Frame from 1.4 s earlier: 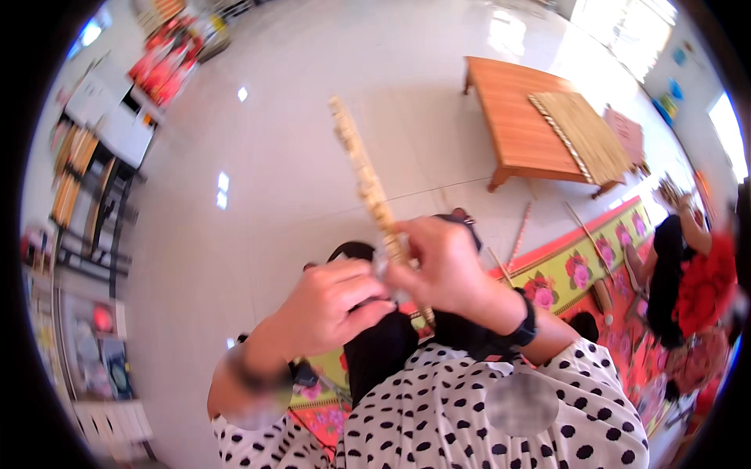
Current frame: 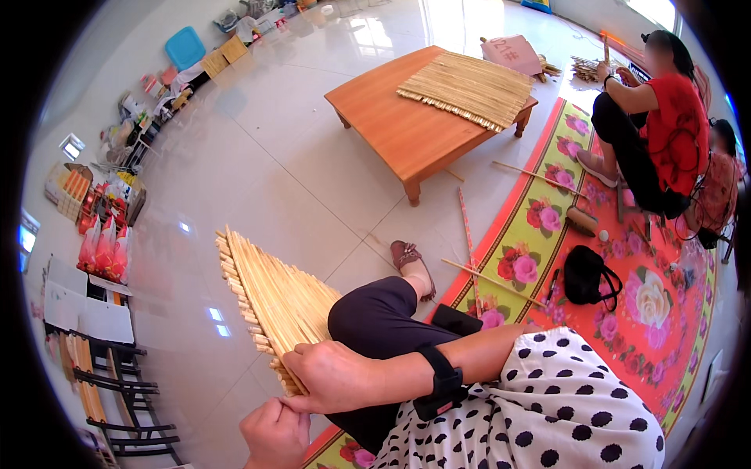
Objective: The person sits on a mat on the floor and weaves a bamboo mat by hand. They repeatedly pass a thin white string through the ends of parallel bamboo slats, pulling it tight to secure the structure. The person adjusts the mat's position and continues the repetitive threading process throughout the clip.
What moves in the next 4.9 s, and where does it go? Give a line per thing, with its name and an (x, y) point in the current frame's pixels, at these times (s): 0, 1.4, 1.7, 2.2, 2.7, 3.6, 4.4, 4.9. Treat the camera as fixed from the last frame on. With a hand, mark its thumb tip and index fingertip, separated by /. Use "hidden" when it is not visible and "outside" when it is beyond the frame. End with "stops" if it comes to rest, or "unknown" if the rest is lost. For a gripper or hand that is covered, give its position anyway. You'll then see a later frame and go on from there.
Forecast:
bamboo slat mat: (282, 303) (290, 335) (290, 334) (291, 332) (272, 348) (265, 345) (294, 336) (293, 335)
thin white string with needle: hidden (330, 374) (330, 375) (289, 420) (311, 437) (310, 430) (331, 413) hidden
left hand: (303, 411)/(299, 413) (301, 437)/(295, 440) (305, 431)/(300, 430) (281, 447)/(274, 449) (306, 454)/(291, 458) (295, 447)/(303, 432) (322, 426)/(319, 417) (301, 443)/(306, 436)
right hand: (286, 400)/(301, 371) (353, 416)/(355, 403) (353, 409)/(358, 402) (355, 406)/(366, 398) (332, 428)/(317, 425) (340, 418)/(329, 418) (368, 407)/(353, 377) (370, 406)/(351, 379)

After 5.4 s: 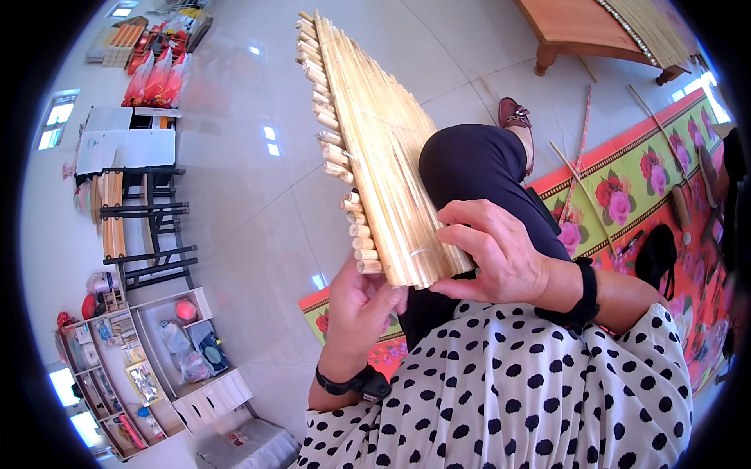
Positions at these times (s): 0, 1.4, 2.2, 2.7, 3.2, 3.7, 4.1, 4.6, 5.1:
bamboo slat mat: (375, 150) (379, 148) (373, 162) (369, 121) (372, 130) (357, 164) (395, 176) (377, 165) (381, 168)
thin white string with needle: hidden (357, 290) (342, 301) (339, 300) (358, 293) (369, 267) (376, 250) (414, 220) (340, 255)
left hand: (399, 282)/(397, 252) (251, 329)/(256, 329) (342, 314)/(355, 302) (287, 293)/(325, 314) (309, 293)/(331, 304) (323, 304)/(341, 308) (312, 229)/(306, 226) (458, 258)/(454, 250) (316, 276)/(330, 276)
right hand: (438, 283)/(442, 230) (444, 271)/(433, 224) (429, 295)/(416, 236) (395, 294)/(358, 243) (402, 268)/(376, 243) (410, 272)/(388, 256) (471, 264)/(442, 184) (440, 252)/(424, 191) (448, 217)/(449, 144)

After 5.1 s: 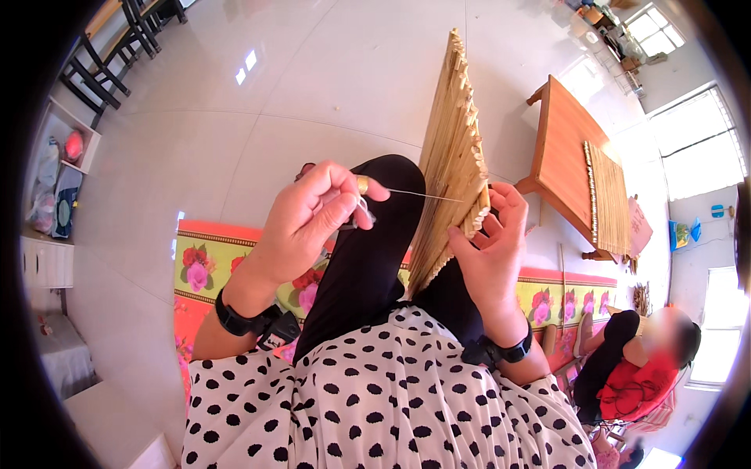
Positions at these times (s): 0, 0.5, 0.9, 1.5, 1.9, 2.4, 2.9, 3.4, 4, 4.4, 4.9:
bamboo slat mat: (453, 164) (466, 139) (466, 139) (466, 139) (466, 139) (466, 139) (466, 139) (466, 139) (453, 152) (455, 143) (461, 143)
thin white string with needle: (401, 192) (422, 202) (426, 239) (423, 210) (432, 238) (398, 209) (300, 200) (309, 253) (432, 214) (482, 229) (499, 235)
left hand: (353, 192)/(351, 204) (376, 162)/(377, 178) (370, 191)/(380, 201) (355, 98)/(372, 123) (404, 201)/(424, 194) (349, 202)/(345, 188) (191, 107)/(200, 101) (92, 163)/(99, 145) (394, 213)/(419, 197) (430, 236)/(462, 219) (451, 245)/(478, 223)
right hand: (451, 229)/(490, 187) (498, 244)/(527, 199) (413, 260)/(427, 196) (424, 243)/(410, 238) (441, 231)/(424, 246) (445, 235)/(442, 243) (425, 270)/(423, 268) (501, 239)/(515, 212) (459, 234)/(479, 213) (486, 246)/(501, 234) (491, 250)/(505, 239)

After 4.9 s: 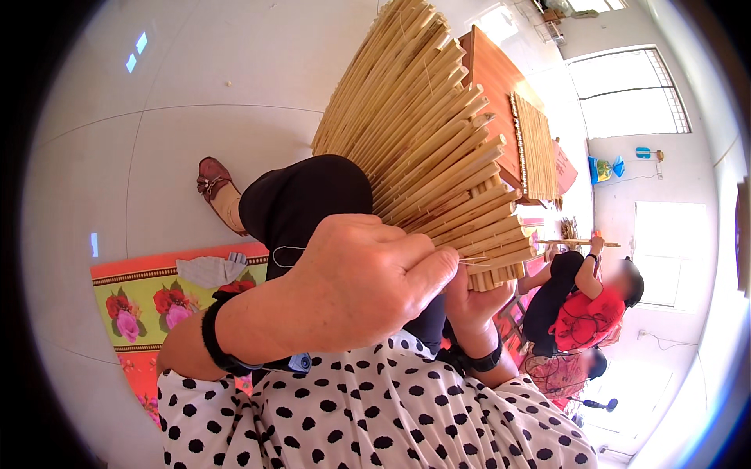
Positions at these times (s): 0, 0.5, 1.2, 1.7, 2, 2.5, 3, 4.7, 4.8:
bamboo slat mat: (420, 147) (420, 147) (423, 147) (445, 163) (441, 154) (410, 148) (410, 139) (407, 147) (407, 147)
thin white string with needle: (472, 260) (473, 259) (469, 261) (426, 266) (378, 265) hidden hidden hidden hidden
left hand: (416, 279)/(450, 255) (417, 280)/(452, 255) (409, 276)/(435, 260) (394, 272)/(406, 262) (346, 267)/(366, 255) (307, 297)/(310, 288) (312, 298)/(319, 292) (312, 289)/(320, 287) (317, 288)/(327, 287)
right hand: (449, 256)/(464, 243) (448, 259)/(461, 243) (438, 259)/(451, 250) (404, 262)/(444, 212) (377, 278)/(427, 213) (355, 305)/(430, 220) (364, 308)/(445, 209) (375, 303)/(446, 214) (375, 304)/(445, 214)

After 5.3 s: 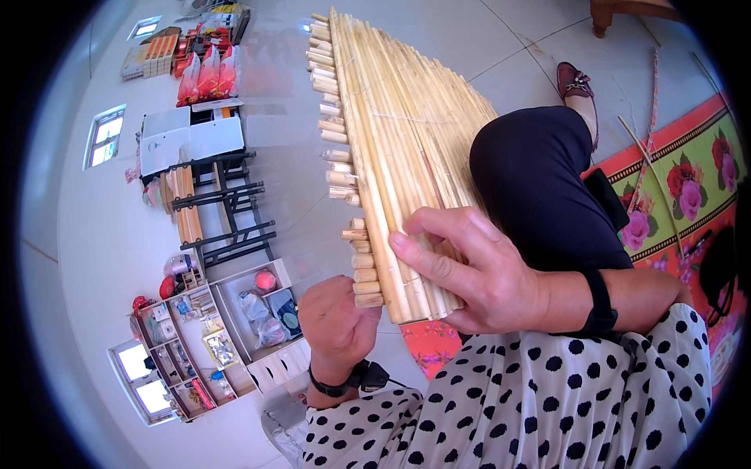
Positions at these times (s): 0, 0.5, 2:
bamboo slat mat: (401, 162) (401, 162) (408, 110)
left hand: (378, 293)/(375, 289) (374, 284)/(363, 280) (401, 226)/(333, 186)
right hand: (441, 297)/(394, 238) (434, 295)/(391, 234) (412, 229)/(392, 146)

